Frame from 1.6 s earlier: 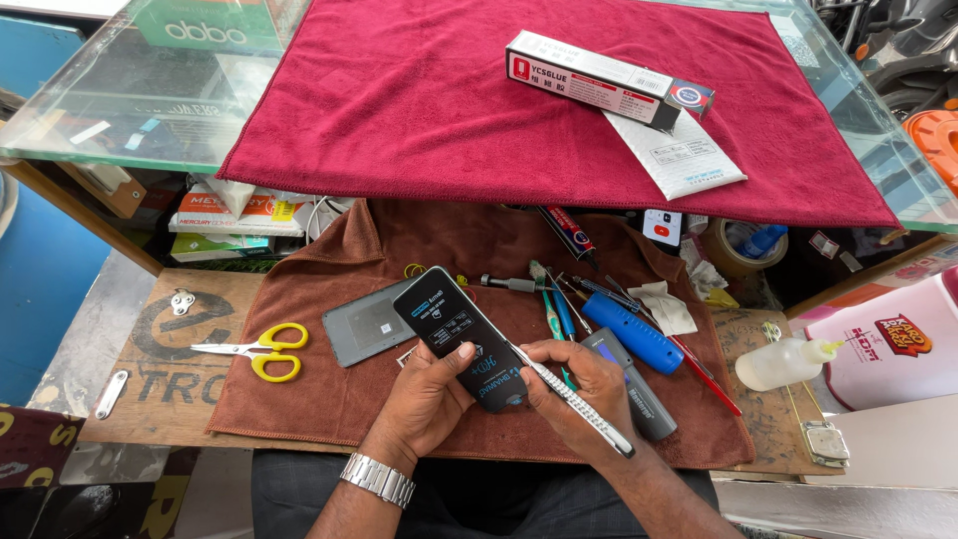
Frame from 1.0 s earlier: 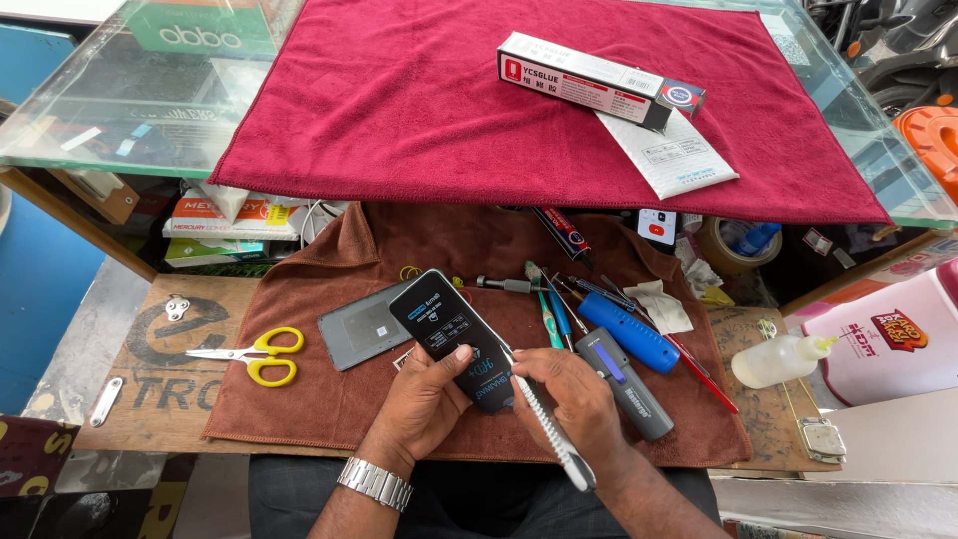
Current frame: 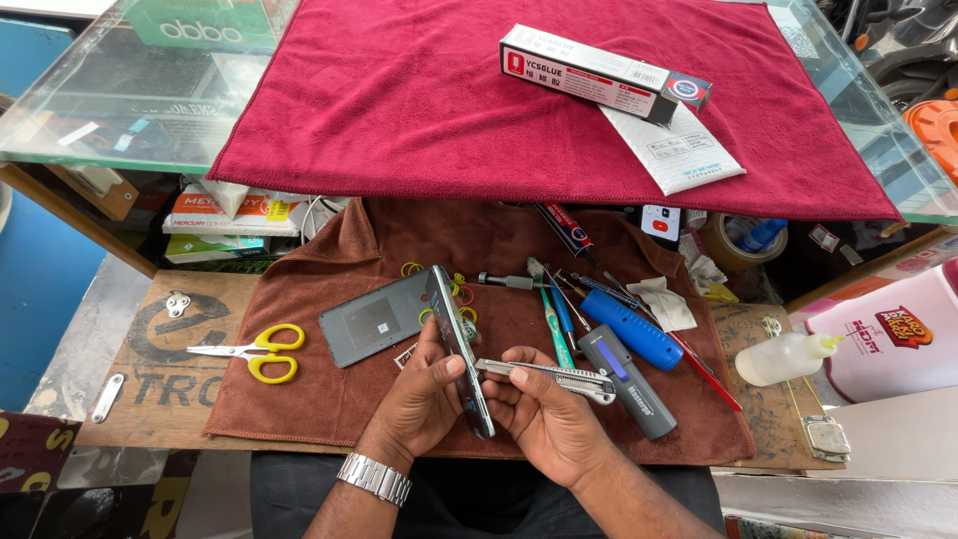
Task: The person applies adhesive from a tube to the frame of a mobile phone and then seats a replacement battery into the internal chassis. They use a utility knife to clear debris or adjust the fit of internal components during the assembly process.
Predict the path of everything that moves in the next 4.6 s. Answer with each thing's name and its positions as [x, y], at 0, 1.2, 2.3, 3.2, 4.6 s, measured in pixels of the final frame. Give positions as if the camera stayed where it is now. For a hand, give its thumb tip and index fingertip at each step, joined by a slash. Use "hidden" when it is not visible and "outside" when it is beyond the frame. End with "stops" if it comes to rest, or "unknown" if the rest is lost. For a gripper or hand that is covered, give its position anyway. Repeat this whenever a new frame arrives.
silver utility knife: [549, 377] [567, 366] [589, 363] [491, 427] [490, 428]
left hand: [460, 360]/[457, 310] [456, 359]/[463, 317] [457, 353]/[463, 311] [401, 323]/[469, 306] [400, 323]/[469, 311]
right hand: [519, 370]/[509, 357] [534, 359]/[524, 352] [565, 339]/[539, 344] [445, 418]/[453, 397] [443, 417]/[450, 399]

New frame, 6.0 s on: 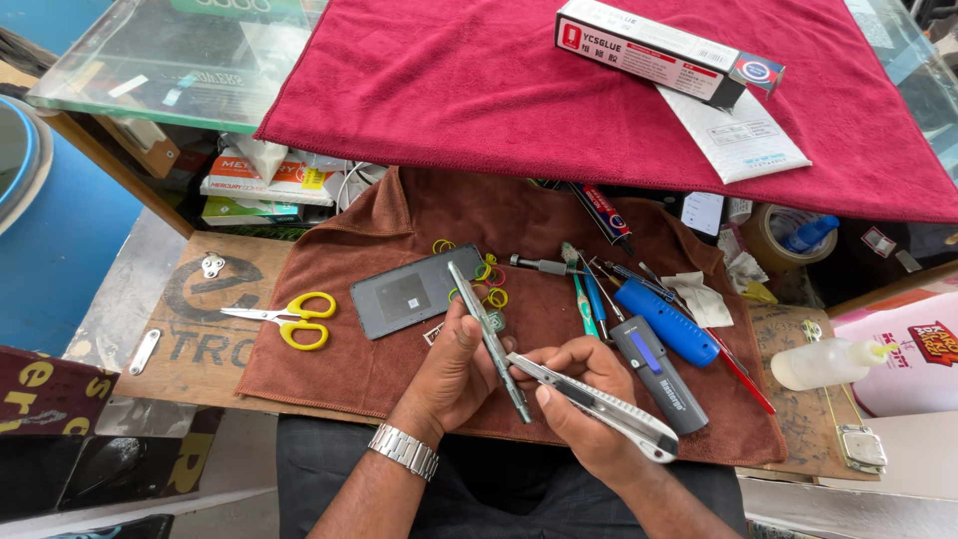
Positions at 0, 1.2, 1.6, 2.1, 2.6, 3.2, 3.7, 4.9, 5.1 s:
smartphone without back cover: [488, 340] [499, 339] [507, 404] [506, 332] [490, 337] [481, 334] stops
silver utility knife: [594, 403] [605, 413] [606, 346] [617, 380] [564, 359] [546, 363] [539, 364] [534, 365] [532, 368]
left hand: [465, 319]/[484, 287] [488, 313]/[493, 299] [475, 312]/[570, 349] [399, 292]/[495, 275] [492, 315]/[493, 283] [471, 313]/[489, 279] stops
right hand: [544, 388]/[547, 368] [550, 391]/[556, 373] [555, 347]/[570, 312] [558, 357]/[578, 339] [528, 342]/[532, 320] [515, 345]/[516, 322] stops

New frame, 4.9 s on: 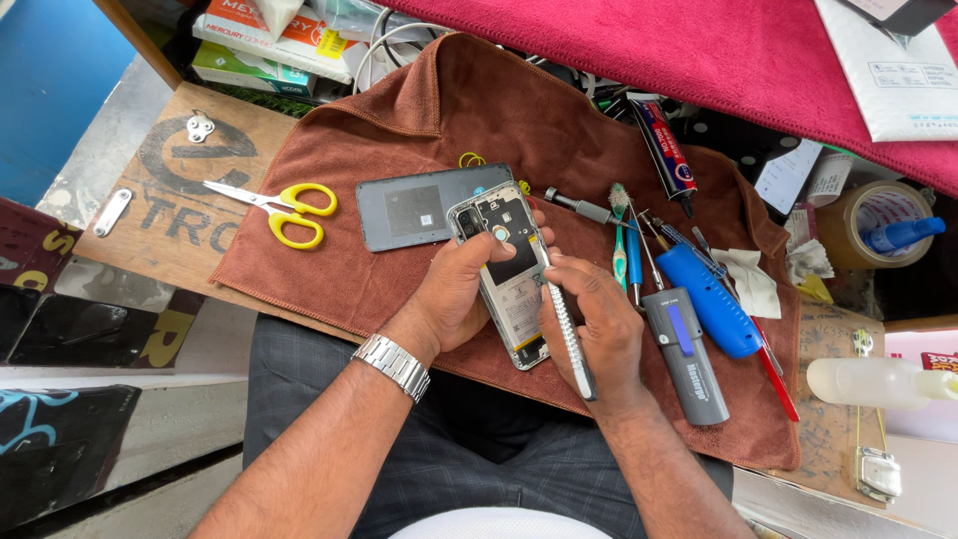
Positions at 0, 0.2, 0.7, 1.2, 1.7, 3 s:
smartphone without back cover: [507, 274] [506, 274] [509, 274] [517, 279] [538, 266] [522, 358]
silver utility knife: [566, 325] [563, 327] [560, 327] [618, 316] [612, 321] [629, 369]
left hand: [509, 249]/[536, 210] [508, 249]/[536, 212] [507, 252]/[536, 214] [517, 250]/[545, 229] [532, 260]/[523, 208] [495, 317]/[533, 289]
right hand: [544, 294]/[550, 272] [541, 294]/[548, 274] [538, 296]/[545, 272] [582, 281]/[591, 257] [559, 283]/[565, 270] [596, 324]/[611, 299]

